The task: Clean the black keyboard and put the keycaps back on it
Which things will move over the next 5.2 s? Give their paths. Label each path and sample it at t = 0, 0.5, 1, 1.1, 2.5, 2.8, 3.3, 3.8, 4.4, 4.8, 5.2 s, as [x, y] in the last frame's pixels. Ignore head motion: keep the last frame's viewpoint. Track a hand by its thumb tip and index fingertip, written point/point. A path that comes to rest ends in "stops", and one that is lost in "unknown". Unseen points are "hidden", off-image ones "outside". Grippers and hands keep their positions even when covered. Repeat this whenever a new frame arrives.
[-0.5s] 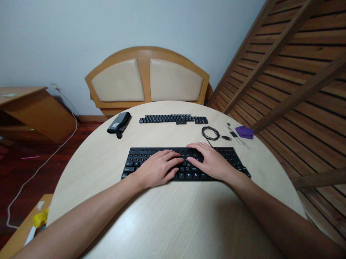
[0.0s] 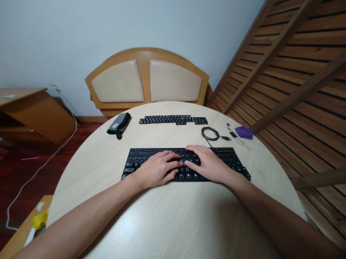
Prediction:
small black keycap: [178, 124] [178, 124] [178, 124] [178, 124] [183, 138] [190, 154] [189, 159] [189, 160] [188, 162] stops
right hand: [186, 161]/[185, 150] [185, 162]/[183, 150] [186, 162]/[183, 151] [186, 160]/[183, 150] [184, 140]/[184, 138] [191, 156]/[189, 154] [191, 161]/[189, 161] [191, 163]/[189, 162] [190, 164]/[189, 163] [190, 165]/[189, 163] [190, 165]/[188, 166]

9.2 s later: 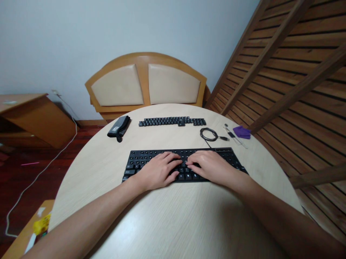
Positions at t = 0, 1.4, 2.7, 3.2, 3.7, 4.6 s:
black wired keyboard: [184, 165] [184, 165] [157, 170] stops
large black keycap: [182, 124] [184, 137] [173, 168] stops
left hand: [179, 173]/[183, 163] [173, 173]/[178, 166] [172, 169]/[174, 166] [168, 170]/[169, 169] [168, 170]/[171, 169] [168, 172]/[172, 170]
right hand: [189, 165]/[187, 166] [187, 138]/[185, 137] [177, 168]/[174, 167] [178, 171]/[173, 168] [178, 169]/[173, 167] [178, 171]/[175, 173]

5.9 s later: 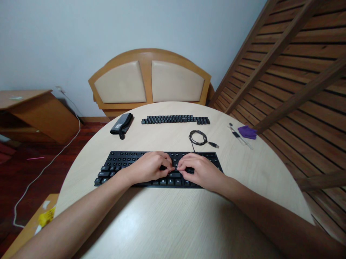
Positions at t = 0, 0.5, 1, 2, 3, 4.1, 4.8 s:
black wired keyboard: [161, 169] [161, 169] [161, 169] [161, 169] [161, 169] [153, 168] [145, 167]
large black keycap: [175, 170] [175, 169] [175, 169] [175, 170] [175, 169] [169, 166] hidden
left hand: [170, 170]/[172, 174] [169, 170]/[175, 170] [170, 171]/[173, 172] [170, 171]/[172, 171] [169, 170]/[172, 171] [170, 188]/[176, 152] [165, 188]/[168, 150]
right hand: [181, 171]/[179, 173] [181, 170]/[177, 169] [180, 171]/[177, 170] [180, 171]/[177, 171] [180, 170]/[177, 170] [205, 141]/[203, 138] [197, 130]/[200, 120]

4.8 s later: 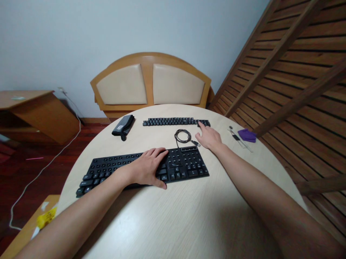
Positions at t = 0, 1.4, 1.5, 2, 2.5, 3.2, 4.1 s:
small black keycap: [199, 126] [188, 161] [188, 161] [187, 162] [188, 160] [188, 163] [188, 164]
right hand: [198, 133]/[201, 123] [189, 162]/[184, 160] [188, 163]/[185, 160] [188, 164]/[184, 163] [190, 161]/[184, 159] [189, 164]/[186, 163] [189, 164]/[186, 163]

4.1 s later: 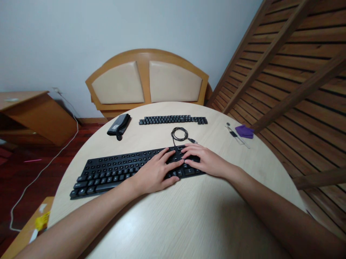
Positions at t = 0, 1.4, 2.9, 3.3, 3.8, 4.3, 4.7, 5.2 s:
small black keycap: [200, 123] [200, 123] [200, 123] [200, 123] [199, 123] [201, 125] [200, 129] [199, 144]
right hand: [186, 162]/[183, 161] [185, 162]/[183, 162] [187, 158]/[185, 158] [197, 140]/[198, 131] [198, 130]/[200, 121] [199, 131]/[201, 122] [201, 131]/[200, 128] [200, 145]/[199, 144]

